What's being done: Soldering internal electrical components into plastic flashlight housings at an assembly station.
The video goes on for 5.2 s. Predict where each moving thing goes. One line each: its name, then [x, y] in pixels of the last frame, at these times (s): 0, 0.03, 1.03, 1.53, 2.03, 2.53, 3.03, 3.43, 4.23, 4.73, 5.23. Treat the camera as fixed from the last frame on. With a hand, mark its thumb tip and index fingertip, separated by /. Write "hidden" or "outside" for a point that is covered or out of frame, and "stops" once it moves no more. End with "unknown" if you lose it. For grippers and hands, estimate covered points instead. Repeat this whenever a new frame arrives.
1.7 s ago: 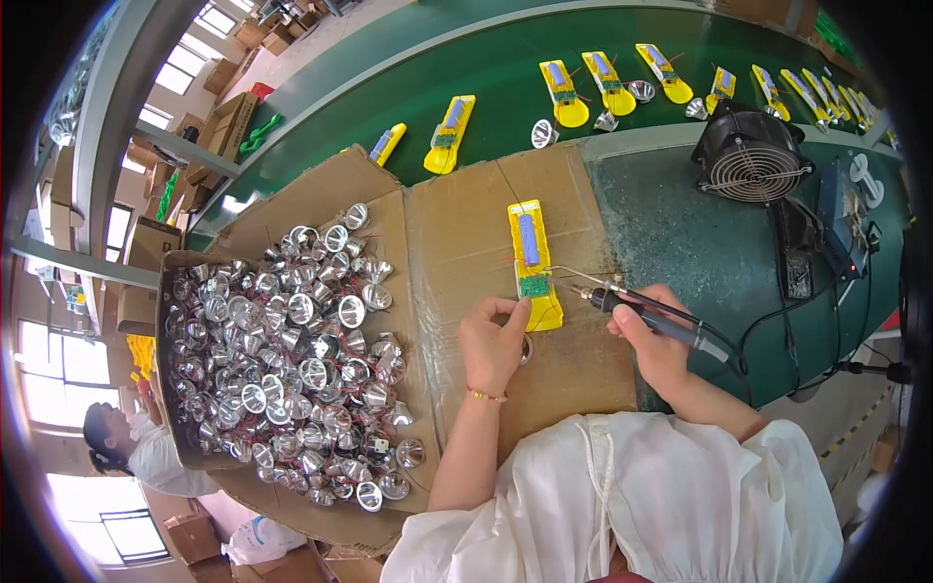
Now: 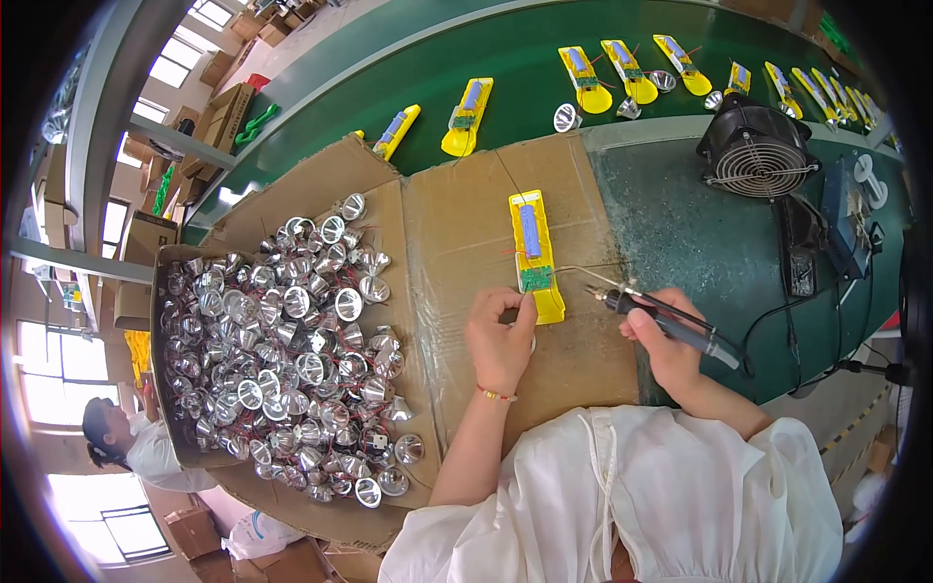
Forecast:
soldering iron with solder feeder: [668, 322] [670, 322] [717, 303] [717, 300] [711, 296] [714, 300] [712, 312] [705, 313] [719, 303] [710, 321] [682, 379]
yellow flashlight housing: [535, 257] [535, 257] [535, 257] [517, 235] [428, 249] [477, 263] [573, 140] [593, 81] stops
silver reflector cup with wires: [531, 343] [530, 343] [517, 343] [526, 319] [487, 355] [514, 340] [537, 227] [576, 114] stops
silver reflector cup with wires: hidden hidden hidden hidden hidden hidden hidden hidden hidden [444, 334] [538, 397]
left hand: [528, 297]/[521, 300] [527, 297]/[520, 300] [527, 250]/[499, 229] [511, 206]/[500, 170] [391, 199]/[418, 110] [440, 194]/[455, 105] [566, 138]/[552, 105] [543, 50]/[519, 23] [409, 270]/[358, 261] [420, 297]/[425, 296] [540, 354]/[536, 355]
right hand: [630, 311]/[636, 305] [635, 309]/[641, 303] [695, 288]/[696, 283] [690, 282]/[690, 277] [690, 280]/[690, 278] [689, 284]/[688, 283] [673, 294]/[678, 292] [670, 299]/[676, 295] [690, 284]/[689, 280] [680, 305]/[682, 298] [648, 376]/[658, 362]

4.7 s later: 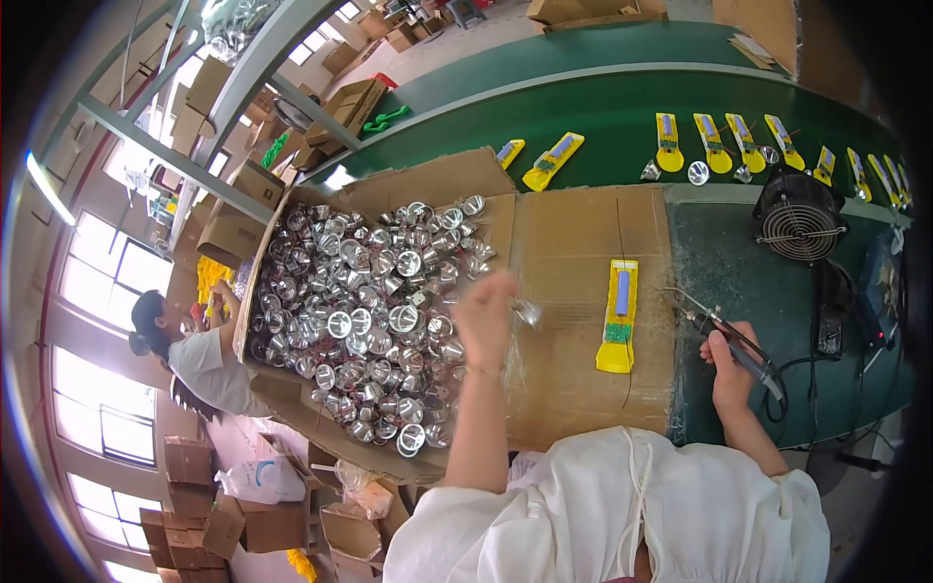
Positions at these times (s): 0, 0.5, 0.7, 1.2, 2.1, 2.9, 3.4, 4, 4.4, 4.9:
soldering iron with solder feeder: [739, 351] [707, 394] [703, 397] [701, 388] [699, 382] [705, 384] [697, 377] [733, 365] [744, 360] [751, 353]
yellow flashlight housing: [618, 316] [618, 316] [618, 316] [618, 316] [618, 316] [618, 316] [618, 316] [618, 316] [636, 155] [632, 145]
silver reflector cup with wires: [526, 312] [585, 391] [587, 395] [588, 395] [588, 382] [591, 391] [592, 391] [593, 385] [620, 195] [637, 172]
left hand: [516, 279]/[519, 281] [597, 354]/[593, 356] [601, 351]/[597, 352] [602, 349]/[597, 351] [604, 340]/[594, 342] [598, 353]/[593, 352] [599, 345]/[593, 349] [597, 343]/[592, 346] [613, 177]/[605, 180] [433, 320]/[420, 281]
right hand: [716, 331]/[719, 328] [679, 385]/[690, 375] [675, 385]/[684, 380] [670, 376]/[678, 373] [669, 370]/[677, 365] [676, 372]/[682, 366] [669, 364]/[674, 363] [705, 347]/[710, 346] [716, 333]/[720, 333] [724, 328]/[725, 331]

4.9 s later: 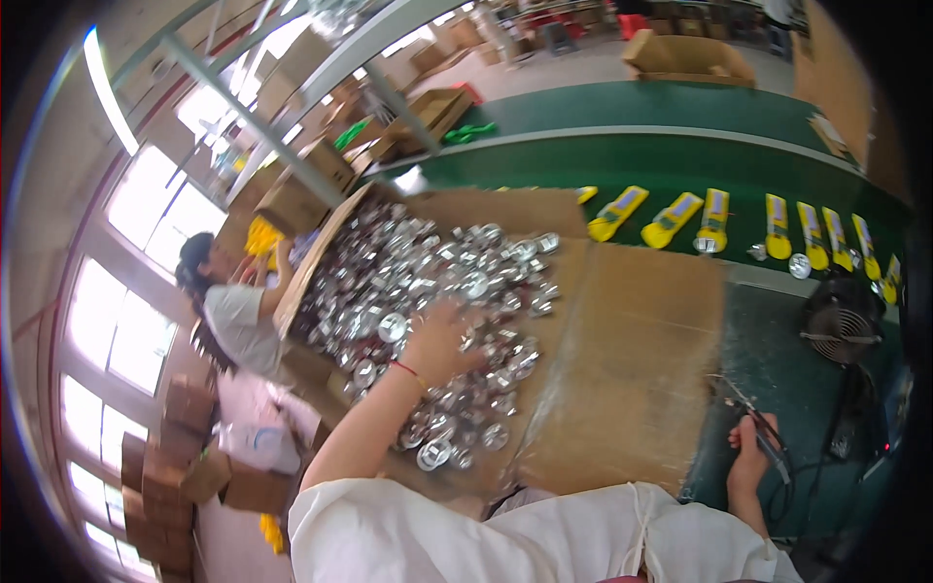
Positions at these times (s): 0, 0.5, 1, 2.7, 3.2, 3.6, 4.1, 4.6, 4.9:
left hand: [477, 351]/[473, 311] [366, 318]/[337, 305] [368, 318]/[341, 305] [372, 318]/[345, 306] [371, 318]/[347, 305] [372, 316]/[353, 302] [376, 313]/[364, 300] [438, 286]/[417, 270] [461, 270]/[443, 247]

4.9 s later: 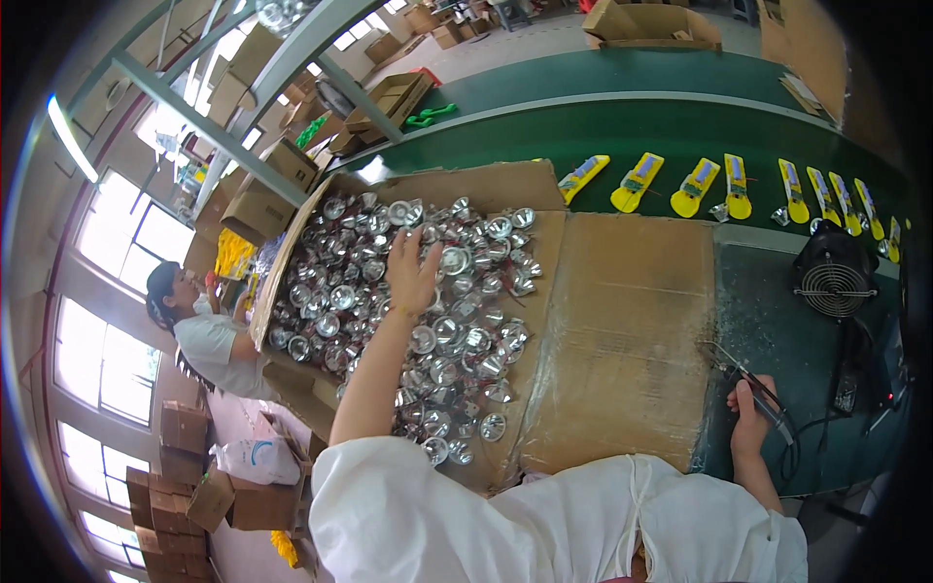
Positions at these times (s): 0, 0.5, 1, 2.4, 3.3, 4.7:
soldering iron with solder feeder: [767, 405] [751, 410] [761, 409] [719, 417] [735, 426] [726, 430]
yellow flashlight housing: [695, 187] [695, 187] [682, 197] [751, 191] stops
left hand: [440, 252]/[420, 230] [512, 255]/[501, 213] [684, 228]/[682, 207] [631, 366]/[625, 370] [614, 388]/[614, 381] [635, 376]/[631, 375]
right hand: [743, 380]/[744, 379] [727, 390]/[729, 389] [744, 388]/[745, 389] [693, 401]/[701, 400] [714, 409]/[719, 409] [699, 413]/[707, 412]

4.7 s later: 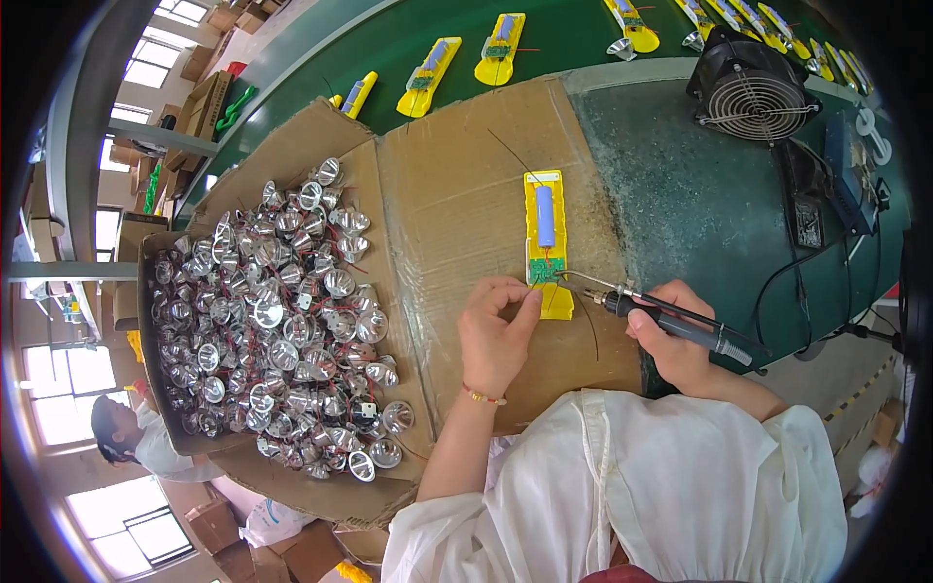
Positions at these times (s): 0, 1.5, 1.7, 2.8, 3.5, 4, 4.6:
soldering iron with solder feeder: [676, 322] [722, 282] [727, 276] [726, 281] [682, 310] [688, 304] [693, 312]
yellow flashlight housing: [500, 48] [537, 86] [548, 205] [559, 239] stops
left hand: [534, 294]/[529, 293] [530, 131]/[511, 93] [535, 242]/[500, 201] [489, 257]/[481, 252] [549, 279]/[538, 287] [548, 277]/[537, 288] [557, 290]/[550, 290]
right hand: [634, 313]/[644, 307] [680, 267]/[686, 264] [689, 254]/[691, 253] [689, 259]/[692, 259] [633, 299]/[642, 295] [650, 291]/[656, 288] [652, 303]/[659, 297]

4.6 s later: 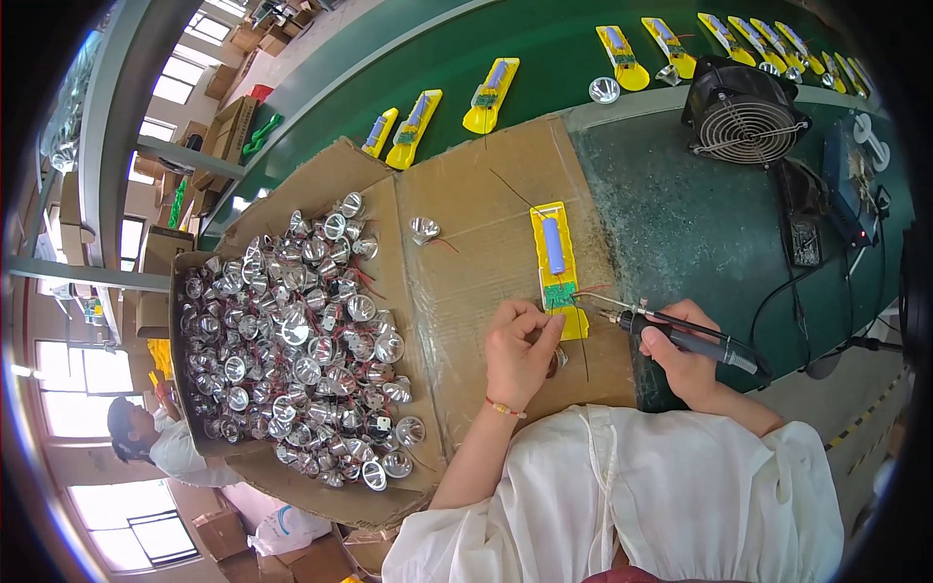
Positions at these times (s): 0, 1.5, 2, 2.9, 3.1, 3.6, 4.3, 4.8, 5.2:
soldering iron with solder feeder: [685, 337] [728, 276] [742, 282] [722, 305] [729, 302] [724, 288] [730, 307] [656, 306] [658, 304]
yellow flashlight housing: [490, 95] [490, 95] [490, 95] [527, 74] [538, 112] [549, 244] stops
silver reflector cup with wires: [555, 360] [593, 112] stops
silver reflector cup with wires: [424, 230] [424, 230] [424, 230] [424, 230] [424, 230] [424, 230] [497, 314] [505, 317] [511, 319]
left hand: [558, 317]/[552, 317] [559, 307]/[546, 318] [560, 299]/[550, 308] [543, 95]/[528, 64] [546, 154]/[538, 114] [441, 242]/[433, 228] [492, 264]/[491, 266] [528, 283]/[522, 285] [530, 281]/[524, 285]
right hand: [646, 328]/[653, 322] [708, 263]/[704, 262] [717, 264]/[713, 261] [691, 290]/[696, 284] [700, 282]/[702, 278] [698, 267]/[698, 264] [687, 287]/[693, 279] [612, 297]/[622, 290] [615, 291]/[623, 288]

